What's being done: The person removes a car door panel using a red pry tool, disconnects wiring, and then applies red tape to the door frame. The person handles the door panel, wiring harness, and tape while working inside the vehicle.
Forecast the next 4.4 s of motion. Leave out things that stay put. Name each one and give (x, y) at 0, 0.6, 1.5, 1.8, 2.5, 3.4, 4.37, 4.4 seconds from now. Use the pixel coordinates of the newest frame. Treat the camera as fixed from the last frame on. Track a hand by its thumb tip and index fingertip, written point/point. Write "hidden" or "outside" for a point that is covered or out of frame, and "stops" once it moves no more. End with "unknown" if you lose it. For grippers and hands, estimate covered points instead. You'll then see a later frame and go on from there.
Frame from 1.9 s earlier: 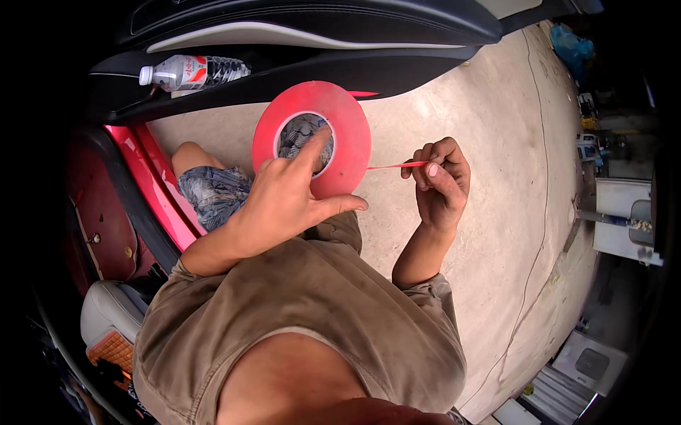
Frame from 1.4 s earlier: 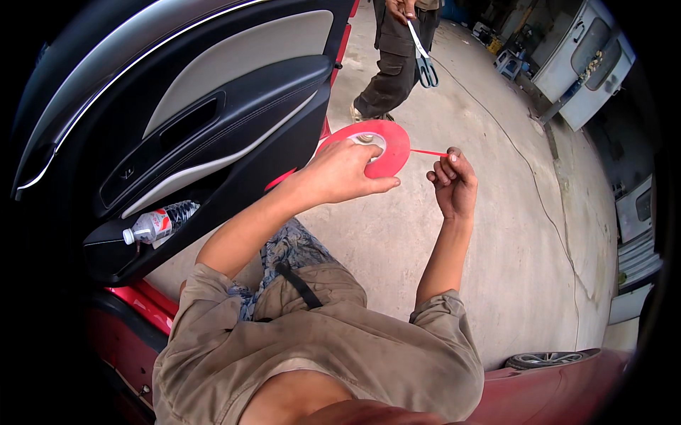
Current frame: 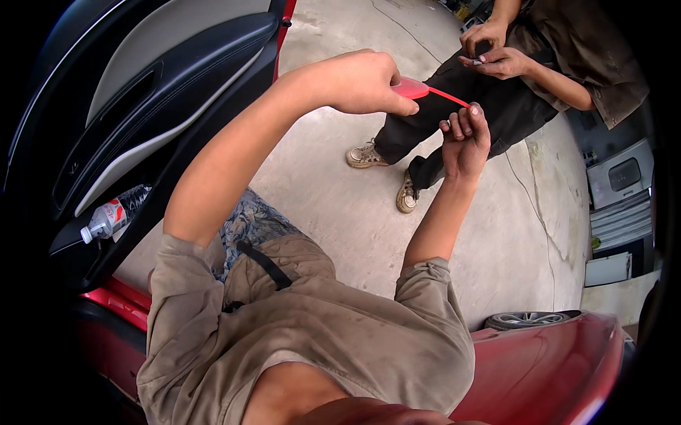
red tape roll: (404, 88) (393, 86) (373, 82) (369, 79) (351, 73) (126, 377) (139, 359) (139, 359)
short strip of red tape: hidden hidden hidden hidden (409, 78) (127, 391) hidden (100, 419)
left hand: (408, 111)/(381, 94) (396, 106)/(374, 91) (375, 96)/(355, 87) (370, 88)/(347, 87) (354, 90)/(333, 83) (119, 357)/(123, 367) (121, 409)/(116, 404) (119, 412)/(115, 406)
right hand: (475, 108)/(469, 111) (465, 99)/(465, 113) (446, 91)/(440, 95) (441, 90)/(435, 92) (438, 83)/(432, 87) (118, 385)/(108, 378) unknown

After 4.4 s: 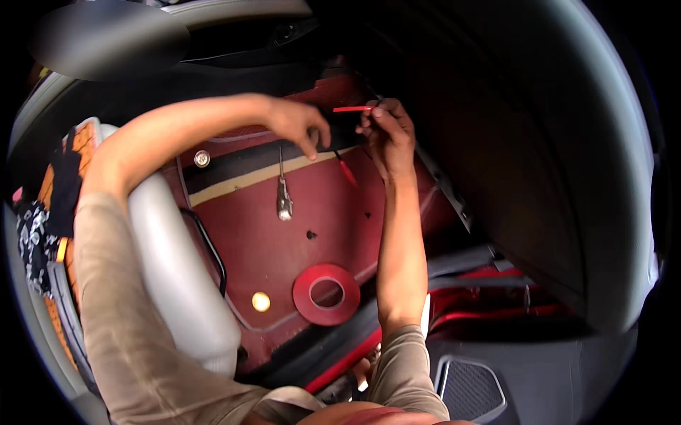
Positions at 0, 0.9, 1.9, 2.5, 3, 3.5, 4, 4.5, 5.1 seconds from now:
short strip of red tape: (352, 108) (334, 35) (339, 54) outside hidden hidden hidden hidden hidden
left hand: (315, 160)/(324, 147) (322, 23)/(314, 28) (326, 46)/(325, 42) outside outside (356, 414)/(372, 424) (356, 416)/(372, 424) (364, 410)/(379, 419) (360, 414)/(376, 423)
right hand: (379, 109)/(380, 109) (345, 44)/(345, 46) (354, 68)/(356, 72) outside unknown

